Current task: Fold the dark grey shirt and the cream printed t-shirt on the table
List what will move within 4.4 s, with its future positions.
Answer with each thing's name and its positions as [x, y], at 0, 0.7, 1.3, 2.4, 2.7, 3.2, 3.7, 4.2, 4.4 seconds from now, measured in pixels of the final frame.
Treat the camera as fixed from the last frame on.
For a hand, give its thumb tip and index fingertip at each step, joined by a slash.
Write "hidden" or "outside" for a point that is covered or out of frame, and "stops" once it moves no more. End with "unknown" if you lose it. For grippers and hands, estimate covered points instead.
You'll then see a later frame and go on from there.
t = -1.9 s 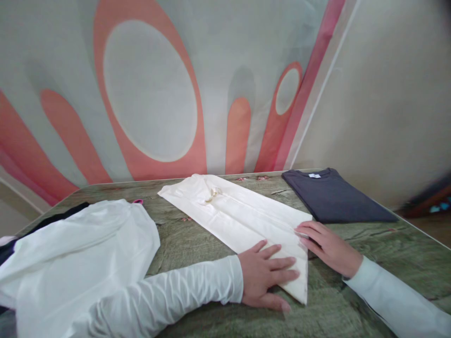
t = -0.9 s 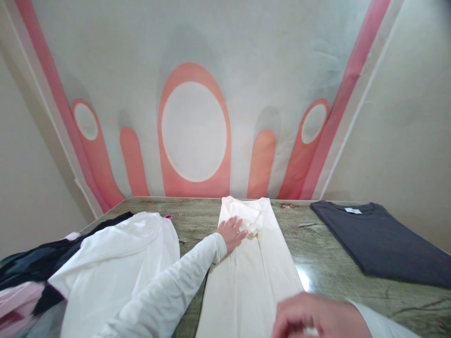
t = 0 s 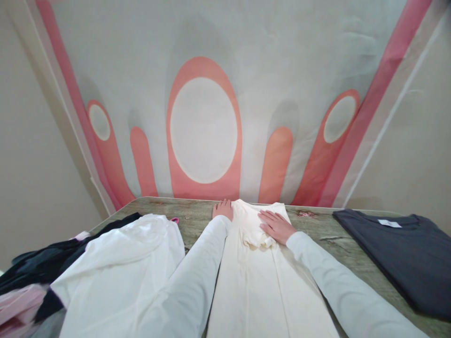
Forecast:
left hand: [232, 207]/[230, 200] [233, 206]/[233, 206] [237, 205]/[237, 198] [234, 201]/[238, 200] [238, 203]/[236, 202] [238, 202]/[236, 201] [234, 199]/[235, 195] [246, 211]/[242, 202] [244, 208]/[238, 200]
right hand: [262, 225]/[259, 215] [262, 225]/[259, 214] [262, 225]/[259, 214] [262, 225]/[258, 214] [272, 216]/[270, 211] [270, 217]/[272, 218] [273, 217]/[275, 218] [276, 218]/[271, 218] [276, 215]/[272, 212]

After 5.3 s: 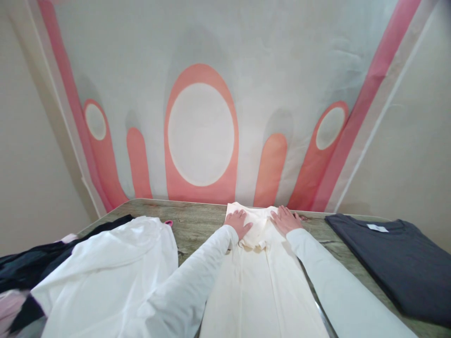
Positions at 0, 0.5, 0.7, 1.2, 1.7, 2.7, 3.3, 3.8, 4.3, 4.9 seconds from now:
cream t-shirt: [256, 269] [257, 276] [258, 281] [258, 281] [258, 281] [258, 281] [258, 281] [258, 281] [259, 284] [262, 279]
left hand: [251, 223]/[247, 214] [240, 218]/[241, 211] [240, 217]/[240, 209] [250, 225]/[249, 215] [249, 222]/[250, 216] [245, 229]/[243, 218] [240, 254]/[241, 238] [245, 262]/[242, 241] stops
right hand: [274, 213]/[278, 206] [263, 229]/[255, 221] [273, 226]/[268, 219] [267, 230]/[262, 221] [266, 232]/[260, 223] unknown

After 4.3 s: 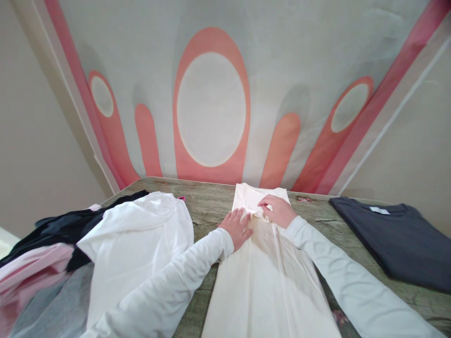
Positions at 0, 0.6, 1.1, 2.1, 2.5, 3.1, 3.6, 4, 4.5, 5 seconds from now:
left hand: [252, 231]/[251, 215] [251, 231]/[252, 214] [252, 231]/[252, 214] [251, 231]/[251, 214] [252, 225]/[250, 214] [252, 222]/[258, 220] [259, 225]/[257, 213] [256, 220]/[249, 204] [243, 217]/[240, 205] [245, 217]/[241, 205]
right hand: [263, 208]/[259, 209] [271, 202]/[273, 200] [271, 222]/[267, 216] [272, 201]/[274, 201] [272, 199]/[273, 196] [273, 200]/[273, 195] [263, 200]/[256, 194] [263, 199]/[263, 191] [283, 199]/[286, 193] [277, 237]/[269, 217]

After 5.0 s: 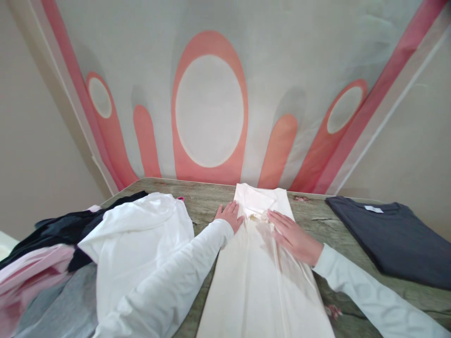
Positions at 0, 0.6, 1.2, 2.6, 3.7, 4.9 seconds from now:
cream t-shirt: [262, 250] [262, 250] [265, 261] [265, 244] [269, 247] [264, 227]
left hand: [244, 216]/[239, 204] [243, 288]/[248, 259] [246, 260]/[250, 237] [239, 192]/[241, 187] [229, 306]/[240, 285] [222, 266]/[224, 260]

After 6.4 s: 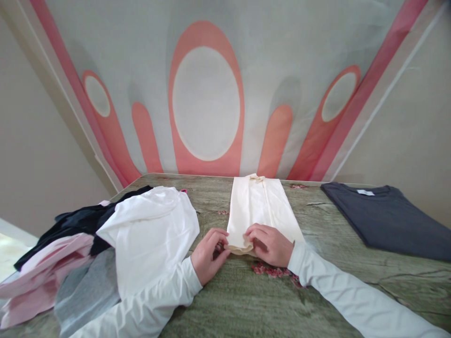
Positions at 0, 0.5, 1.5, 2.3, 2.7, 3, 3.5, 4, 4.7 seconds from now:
left hand: [227, 252]/[229, 246] [226, 252]/[235, 246] [228, 250]/[237, 246] [243, 255]/[254, 249] [250, 278]/[256, 252] [241, 229]/[245, 219] [237, 221]/[240, 210] [238, 263]/[240, 236] [247, 277]/[254, 257]
right hand: [258, 247]/[251, 245] [260, 245]/[251, 240] [266, 235]/[259, 233] [261, 241]/[251, 232] [256, 240]/[246, 229] [253, 244]/[245, 240] [255, 246]/[246, 242] [258, 246]/[248, 243] [261, 246]/[247, 241]

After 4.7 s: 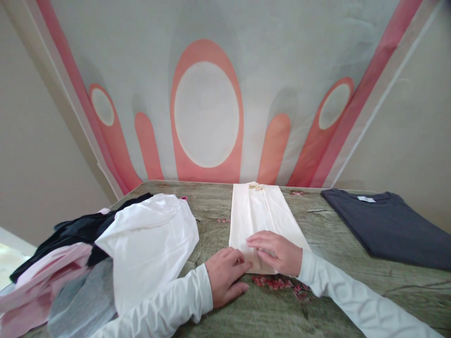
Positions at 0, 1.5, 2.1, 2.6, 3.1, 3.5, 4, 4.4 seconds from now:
cream t-shirt: [261, 222] [264, 239] stops
left hand: [247, 289]/[255, 267] [250, 264]/[254, 249] [253, 239]/[252, 221] unknown
right hand: [262, 256]/[248, 250] [286, 281]/[279, 251] [275, 230]/[275, 216] [271, 236]/[273, 218] [270, 240]/[273, 220] [276, 233]/[277, 218] [279, 222]/[280, 209] [289, 214]/[293, 205]

